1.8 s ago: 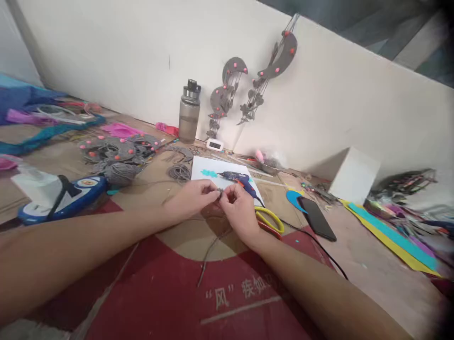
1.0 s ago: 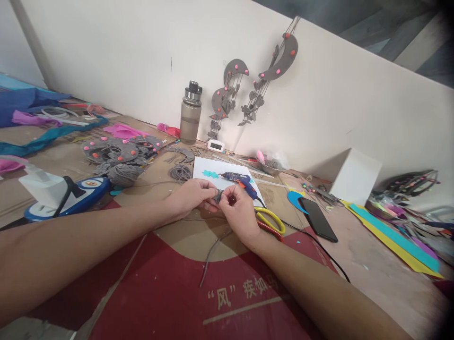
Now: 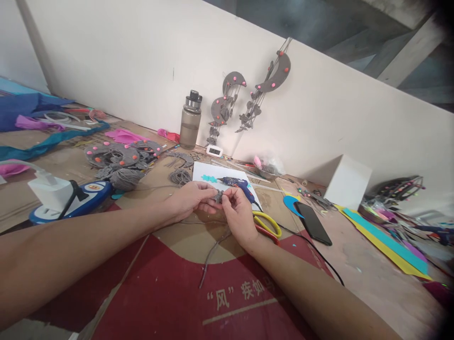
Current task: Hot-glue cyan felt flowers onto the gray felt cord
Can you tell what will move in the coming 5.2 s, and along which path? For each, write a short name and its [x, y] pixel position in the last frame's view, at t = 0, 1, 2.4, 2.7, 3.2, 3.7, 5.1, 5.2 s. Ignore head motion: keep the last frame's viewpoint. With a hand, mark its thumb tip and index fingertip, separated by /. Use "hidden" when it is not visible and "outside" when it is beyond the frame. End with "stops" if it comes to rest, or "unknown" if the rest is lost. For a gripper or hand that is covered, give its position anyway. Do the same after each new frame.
small gray felt flower: [219, 196] [218, 200] [206, 175] [206, 174] [207, 176] [208, 181] [206, 187] [206, 187]
red and yellow handled scissors: [265, 225] [265, 225] [249, 217] [242, 201] [236, 203] [236, 202] [237, 206] [237, 206]
left hand: [221, 194]/[218, 198] [220, 198]/[218, 201] [206, 172]/[202, 178] [205, 172]/[201, 177] [206, 175]/[204, 179] [207, 179]/[205, 183] [206, 184]/[202, 183] [206, 184]/[202, 183]
right hand: [225, 197]/[224, 196] [223, 201]/[222, 202] [257, 229]/[251, 209] [247, 211]/[241, 185] [243, 215]/[238, 196] [245, 213]/[240, 194] [249, 217]/[238, 199] [249, 217]/[238, 199]

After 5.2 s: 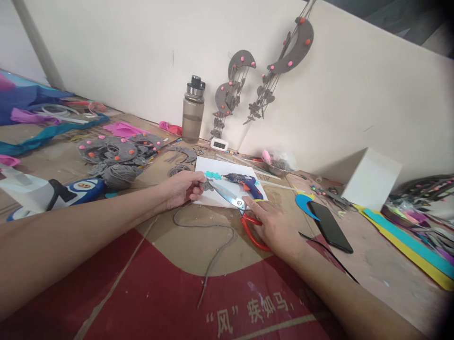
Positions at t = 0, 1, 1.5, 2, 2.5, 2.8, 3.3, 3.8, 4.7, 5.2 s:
small gray felt flower: [207, 186] [210, 179] [211, 182] [211, 185] [208, 178] [203, 171] [203, 165] [219, 179] [216, 178] [222, 186]
red and yellow handled scissors: [243, 208] [244, 206] [244, 206] [244, 207] [253, 208] [251, 209] [258, 226] [280, 232] stops
left hand: [207, 183]/[203, 182] [208, 178]/[205, 180] [209, 180]/[206, 182] [208, 182]/[206, 184] [209, 177]/[204, 177] [201, 169]/[199, 171] [207, 168]/[201, 165] [212, 186]/[216, 172] [216, 181]/[211, 183] [222, 189]/[219, 188]
right hand: [256, 219]/[245, 199] [249, 217]/[246, 196] [252, 217]/[247, 197] [256, 216]/[248, 197] [253, 213]/[249, 195] [253, 215]/[250, 204] [262, 215]/[256, 202] [221, 182]/[225, 186] [229, 184]/[227, 186] [227, 194]/[226, 199]

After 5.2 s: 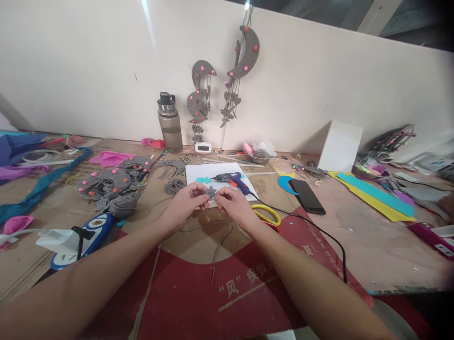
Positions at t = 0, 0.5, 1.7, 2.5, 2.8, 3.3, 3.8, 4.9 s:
left hand: [211, 196]/[209, 195] [211, 196]/[206, 199] [212, 198]/[208, 202] [205, 186]/[204, 196] [196, 180]/[196, 188] [211, 197]/[208, 204] [209, 191]/[208, 202] [224, 254]/[214, 251]
right hand: [216, 197]/[217, 202] [214, 195]/[215, 197] [216, 199]/[216, 200] [213, 195]/[217, 202] [213, 196]/[216, 202] [216, 192]/[216, 201] [214, 194]/[215, 201] [154, 185]/[157, 187]

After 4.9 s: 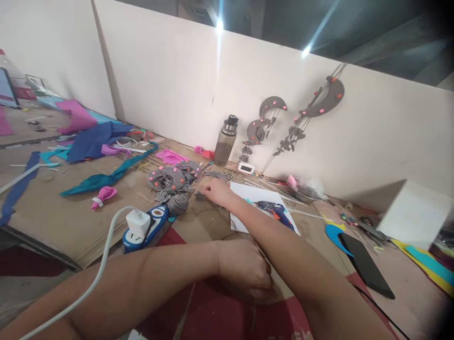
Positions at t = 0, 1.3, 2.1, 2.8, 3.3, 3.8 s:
coil of gray cord: hidden hidden [243, 212] [226, 199] [226, 199] [226, 191]
gray cord strand: hidden [259, 256] [322, 239] [266, 276] stops
left hand: [271, 298]/[255, 287] [253, 194]/[252, 187] unknown
right hand: [203, 191]/[204, 194] [257, 204]/[259, 203] [351, 179]/[351, 176] [256, 215]/[256, 207] [232, 196]/[221, 192] [229, 197]/[229, 197]

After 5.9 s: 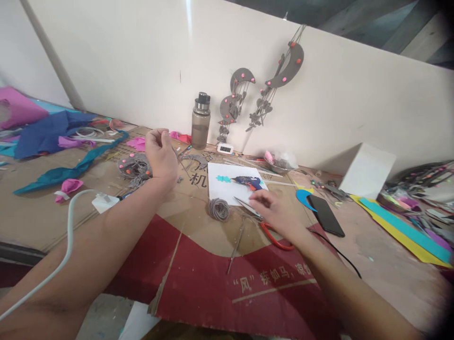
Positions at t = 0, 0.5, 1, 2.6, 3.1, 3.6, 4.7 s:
coil of gray cord: [219, 210] [202, 210] [182, 219] stops
gray cord strand: [239, 236] [236, 260] [236, 248] [240, 242] stops
plain gray felt crescent: hidden hidden hidden hidden [198, 159] [195, 155] [187, 153]
right hand: [252, 201]/[253, 202] [200, 216]/[202, 210] [215, 214]/[216, 222] [219, 197]/[218, 201] [198, 177]/[199, 179] [200, 168]/[198, 168] [195, 159]/[199, 154]

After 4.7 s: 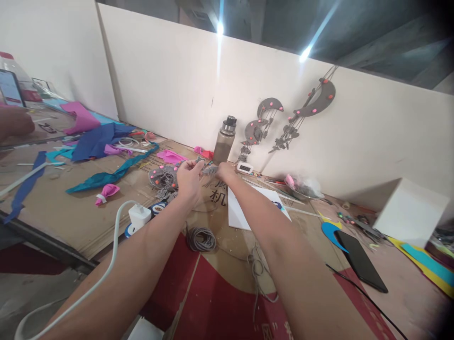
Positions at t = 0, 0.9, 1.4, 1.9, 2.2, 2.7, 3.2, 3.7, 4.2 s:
plain gray felt crescent: [210, 169] [229, 212] [232, 212] [235, 216] [239, 210] stops
left hand: [204, 162]/[199, 165] [228, 190]/[222, 190] [232, 208]/[225, 206] [235, 214]/[229, 210] [235, 210]/[229, 207] [234, 201]/[228, 199] [232, 195]/[226, 194] [240, 202]/[233, 199] [237, 204]/[232, 202]
right hand: [216, 175]/[221, 171] [239, 214]/[236, 202] [243, 217]/[240, 212] [247, 216]/[245, 215] [248, 218]/[244, 217] [243, 223]/[236, 219] [243, 222]/[236, 217] [240, 220]/[235, 219] [234, 223]/[230, 222]

